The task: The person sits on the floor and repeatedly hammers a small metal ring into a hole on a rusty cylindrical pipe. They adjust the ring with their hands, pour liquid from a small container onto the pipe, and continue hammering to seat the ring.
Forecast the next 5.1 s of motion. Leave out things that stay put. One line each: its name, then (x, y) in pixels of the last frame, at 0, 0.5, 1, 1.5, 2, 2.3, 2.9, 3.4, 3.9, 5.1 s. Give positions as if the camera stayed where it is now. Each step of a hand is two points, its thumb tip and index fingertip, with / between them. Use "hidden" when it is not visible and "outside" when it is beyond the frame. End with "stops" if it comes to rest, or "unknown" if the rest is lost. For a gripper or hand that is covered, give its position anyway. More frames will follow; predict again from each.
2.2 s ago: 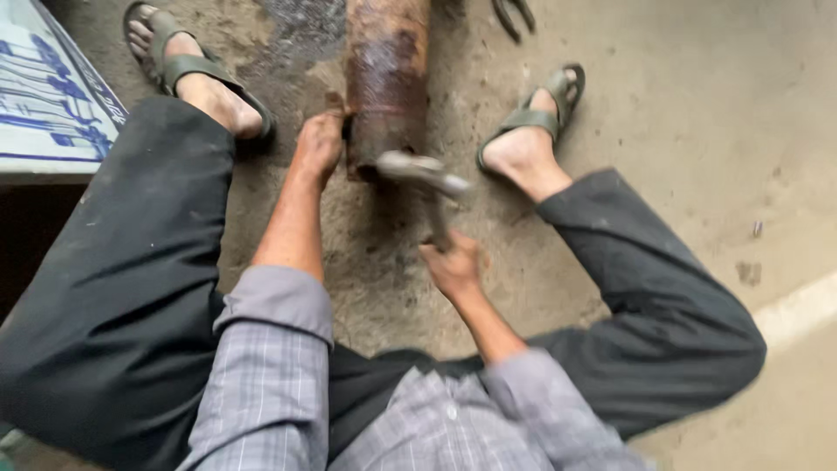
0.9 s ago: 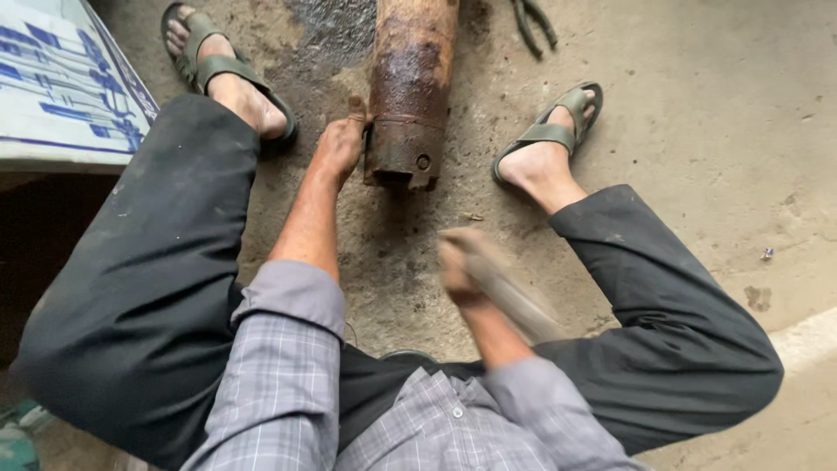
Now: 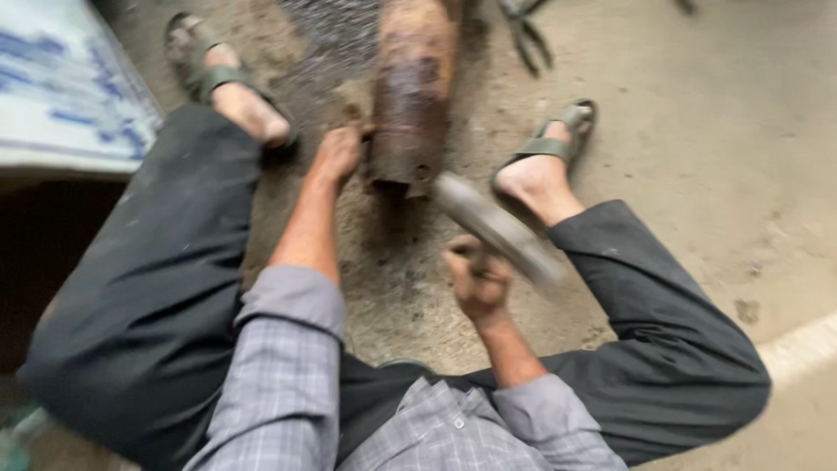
ball-peen hammer: (490, 238) (482, 228) (473, 219) (458, 224) (459, 219) (411, 224) (412, 221) (407, 221) (419, 228) (433, 241)
rusty cylindrical pipe: (413, 86) (413, 86) (413, 86) (413, 86) (413, 86) (413, 86) (413, 86) (413, 86) (413, 86) (413, 61)
left hand: (359, 108)/(374, 126) (353, 112)/(365, 131) (365, 119)/(368, 127) (363, 113)/(365, 136) (364, 109)/(371, 128) (368, 114)/(368, 133) (371, 100)/(369, 122) (370, 110)/(366, 120) (367, 121)/(368, 128) (432, 195)/(358, 130)
right hand: (455, 259)/(454, 254) (450, 257)/(447, 252) (452, 256)/(449, 251) (448, 257)/(447, 249) (443, 256)/(442, 250) (434, 258)/(432, 251) (427, 254)/(425, 244) (427, 249)/(426, 242) (434, 253)/(441, 250) (427, 264)/(449, 244)

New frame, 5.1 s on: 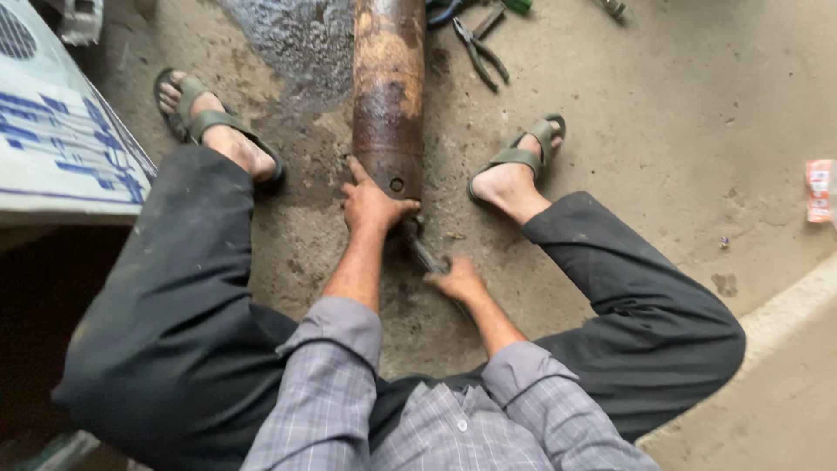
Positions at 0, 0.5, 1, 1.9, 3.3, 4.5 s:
rusty cylindrical pipe: (388, 89) (390, 99) (391, 90) (387, 107) (389, 107) (406, 112)
left hand: (418, 209)/(343, 158) (410, 218)/(340, 163) (401, 213)/(332, 161) (398, 226)/(335, 172) (405, 216)/(339, 169) (375, 200)/(365, 191)
right hand: (421, 276)/(439, 255) (410, 173)/(404, 188) (404, 177)/(395, 188) (402, 195)/(402, 201) (400, 213)/(396, 199) (443, 272)/(458, 260)

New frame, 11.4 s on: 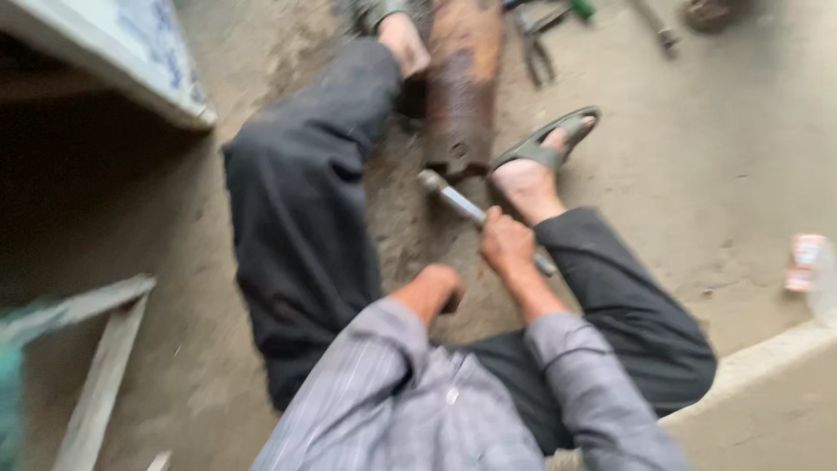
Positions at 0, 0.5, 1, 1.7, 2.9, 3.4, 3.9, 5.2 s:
ball-peen hammer: (467, 208) (518, 197) (502, 228) (501, 225) (578, 233) (568, 234) (571, 234) (506, 226)
rusty cylindrical pipe: (464, 71) (464, 71) (464, 71) (464, 71) (464, 71) (464, 71) (464, 71) (459, 88)
right hand: (485, 220)/(491, 209) (487, 232)/(498, 231) (461, 255)/(469, 255) (455, 250)/(469, 248) (503, 248)/(513, 250) (495, 246)/(504, 251) (497, 248)/(505, 254) (485, 213)/(494, 212)

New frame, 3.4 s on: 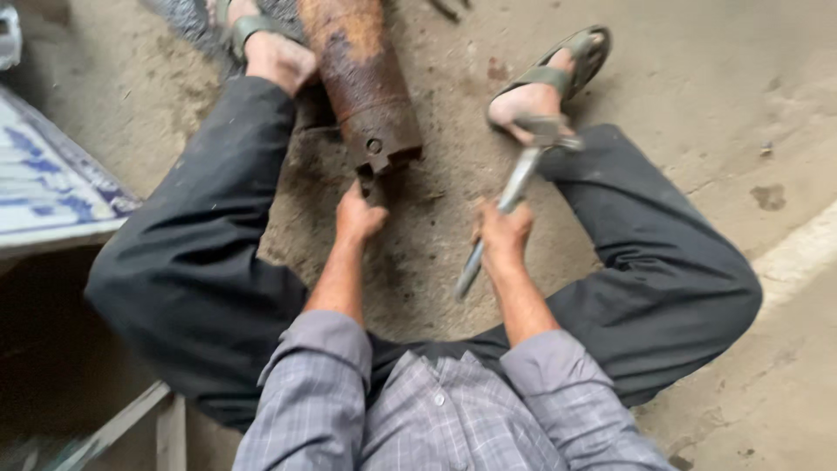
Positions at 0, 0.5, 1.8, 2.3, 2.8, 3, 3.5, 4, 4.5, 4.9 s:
ball-peen hammer: (518, 181) (520, 181) (451, 199) (434, 185) (434, 185) (434, 185) (434, 185) (434, 185) (454, 229) (437, 238)
left hand: (381, 209)/(366, 176) (379, 209)/(362, 178) (397, 176)/(342, 161) (393, 187)/(346, 166) (392, 195)/(347, 166) (389, 199)/(347, 167) (388, 202)/(351, 168) (392, 187)/(354, 152) (379, 184)/(352, 151) (393, 174)/(367, 145)
right hand: (473, 210)/(486, 209) (475, 210)/(488, 213) (451, 178)/(464, 170) (414, 115)/(393, 145) (391, 153)/(393, 148) (387, 165)/(397, 150) (383, 164)/(397, 145) (406, 175)/(426, 161) (442, 238)/(440, 228) (436, 258)/(440, 251)

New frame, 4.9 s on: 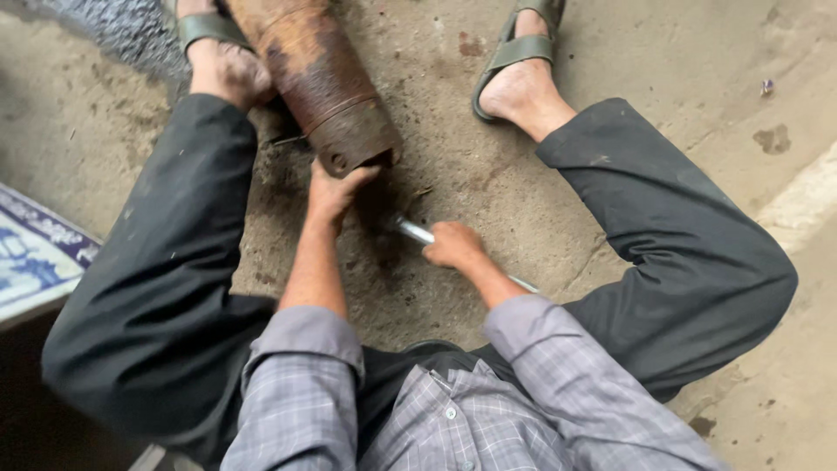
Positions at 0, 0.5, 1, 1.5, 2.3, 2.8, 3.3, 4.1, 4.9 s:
ball-peen hammer: (426, 237) (451, 221) (453, 195) (465, 196) (479, 169) (493, 162) (488, 163) (409, 200) (409, 196)
left hand: (374, 171)/(343, 142) (370, 183)/(326, 159) (350, 196)/(331, 162) (349, 202)/(333, 165) (361, 207)/(336, 165) (360, 206)/(343, 161) (364, 209)/(338, 159) (363, 200)/(333, 153) (361, 201)/(339, 149)
right hand: (432, 248)/(435, 240) (435, 232)/(437, 230) (421, 223)/(429, 224) (425, 218)/(429, 213) (446, 203)/(450, 210) (455, 198)/(460, 205) (451, 192)/(458, 193) (423, 224)/(437, 213) (408, 212)/(429, 198)

